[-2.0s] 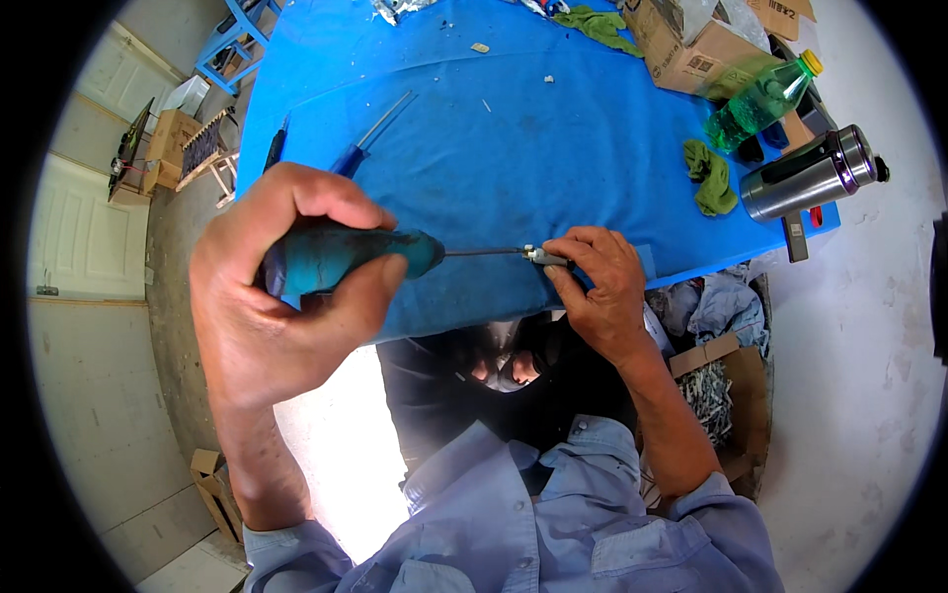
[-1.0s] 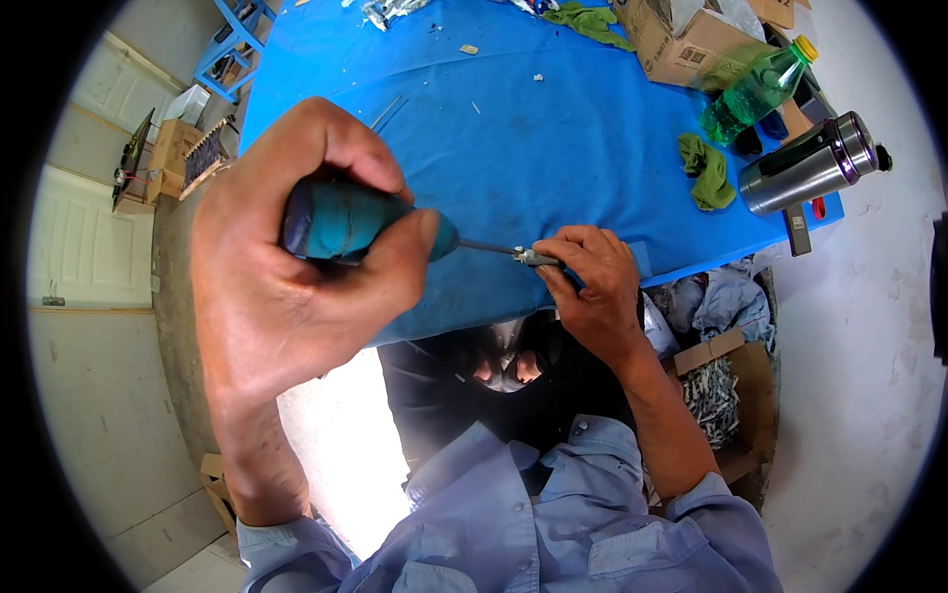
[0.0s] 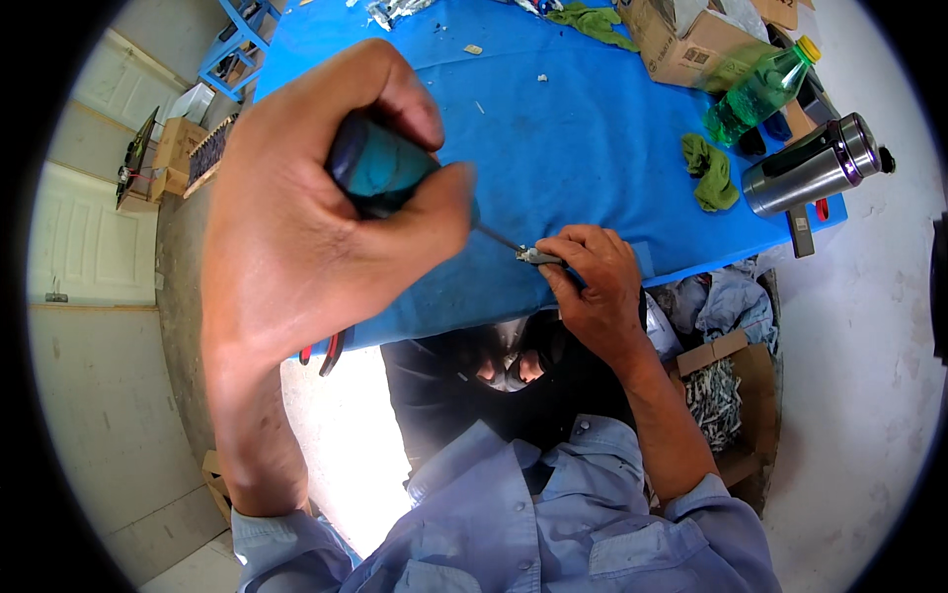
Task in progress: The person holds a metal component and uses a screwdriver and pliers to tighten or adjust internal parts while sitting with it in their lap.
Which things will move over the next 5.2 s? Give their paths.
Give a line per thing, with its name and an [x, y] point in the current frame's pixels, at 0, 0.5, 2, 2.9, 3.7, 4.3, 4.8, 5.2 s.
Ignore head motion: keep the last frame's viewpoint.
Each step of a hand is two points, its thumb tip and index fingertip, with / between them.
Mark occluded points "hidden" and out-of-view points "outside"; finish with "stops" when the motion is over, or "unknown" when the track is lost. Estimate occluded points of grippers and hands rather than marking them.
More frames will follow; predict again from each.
teal-handled screwdriver: [407, 175] [409, 159] [489, 174] [544, 139] [563, 161] [535, 150] [517, 178] [544, 168]
red and black pliers: [329, 344] [329, 344] [329, 344] hidden [321, 307] [295, 306] [121, 382] [109, 424]
left hand: [408, 173]/[402, 148] [423, 164]/[411, 137] [511, 104]/[469, 101] [566, 139]/[500, 127] [348, 316]/[303, 282] [318, 332]/[295, 299] [341, 291]/[306, 118] [342, 306]/[290, 134]
right hand: [548, 267]/[548, 249] [548, 266]/[548, 248] [560, 260]/[554, 242] [512, 255]/[515, 170] [460, 150]/[491, 168] [438, 154]/[475, 170] [426, 170]/[466, 172] [451, 164]/[494, 172]

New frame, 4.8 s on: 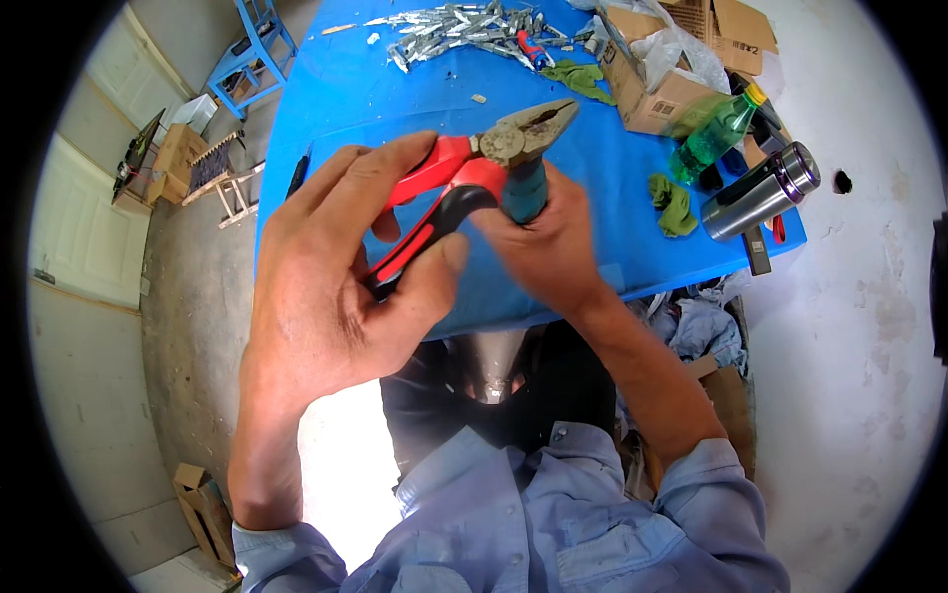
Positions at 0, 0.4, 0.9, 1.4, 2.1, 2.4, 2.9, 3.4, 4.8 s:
teal-handled screwdriver: [523, 197] [541, 192] [558, 188] [580, 183] [568, 181] [573, 176] [563, 165] [547, 166] [527, 205]
red and black pliers: [456, 175] [455, 172] [471, 181] [540, 353] [523, 320] [519, 324] [519, 326] [519, 326] [348, 258]
left hand: [421, 246]/[406, 134] [425, 252]/[396, 142] [445, 253]/[413, 157] [530, 383]/[522, 337] [522, 353]/[501, 313] [520, 360]/[498, 319] [518, 362]/[496, 321] [519, 362]/[496, 321] [372, 326]/[312, 257]
right hand: [461, 186]/[487, 192] [478, 185]/[506, 194] [496, 178]/[511, 177] [514, 165]/[531, 187] [500, 163]/[518, 182] [501, 160]/[520, 178] [486, 155]/[506, 171] [469, 165]/[495, 183] [462, 207]/[492, 215]

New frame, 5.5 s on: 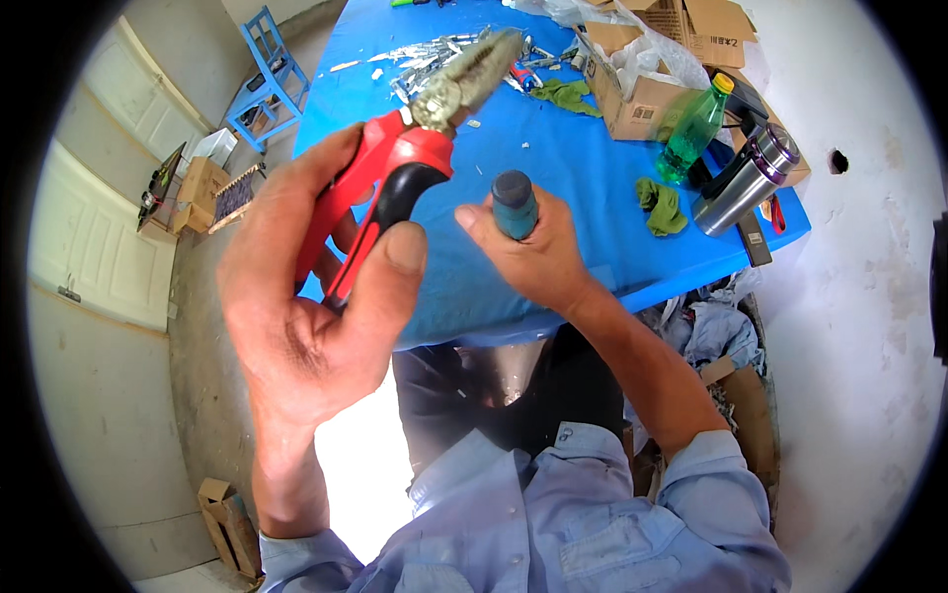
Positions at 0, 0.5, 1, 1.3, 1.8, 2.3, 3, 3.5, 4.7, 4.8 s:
teal-handled screwdriver: [510, 217] [522, 220] [590, 200] [670, 194] [615, 199] [585, 193] [573, 198] [567, 210] [576, 213] [570, 217]
red and black pliers: [407, 153] [311, 134] [235, 156] [371, 269] [417, 307] [416, 301] [418, 300] [417, 300] [439, 222] [433, 228]
left hand: [412, 242]/[369, 153] [305, 230]/[273, 143] [264, 222]/[242, 175] [377, 299]/[362, 274] [423, 333]/[400, 307] [422, 329]/[396, 300] [423, 328]/[395, 299] [422, 327]/[396, 300] [433, 277]/[394, 216] [432, 277]/[397, 225]

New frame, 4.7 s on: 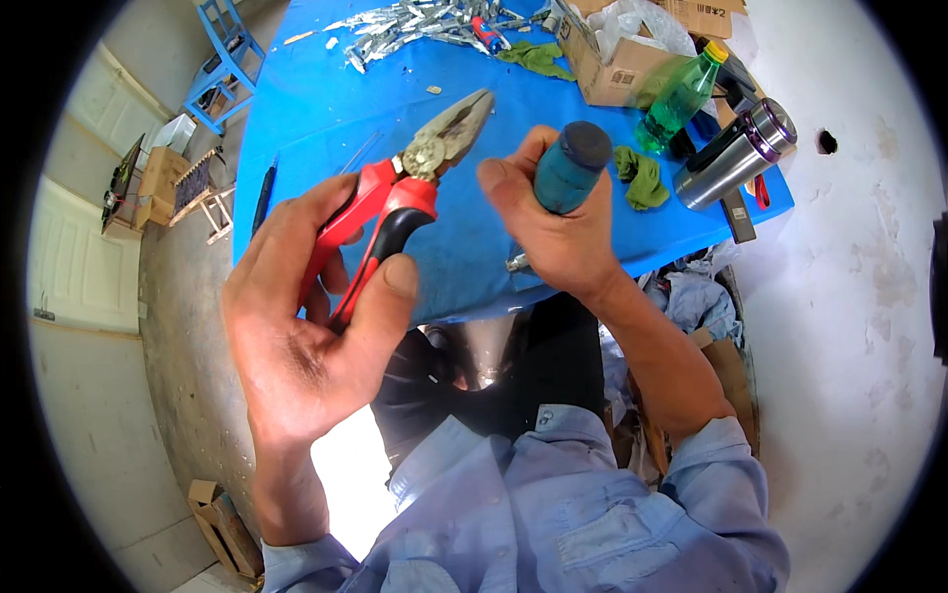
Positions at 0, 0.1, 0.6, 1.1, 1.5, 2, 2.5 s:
teal-handled screwdriver: [563, 181] [555, 186] [564, 176] [544, 172] [549, 180] stops
red and black pliers: [398, 193] [392, 201] [381, 209] [390, 207] [382, 208] stops
left hand: [392, 261]/[346, 188] [392, 261]/[350, 198] [379, 266]/[346, 207] [387, 264]/[353, 208] [379, 263]/[346, 207] [381, 264]/[348, 209] [386, 266]/[352, 215]

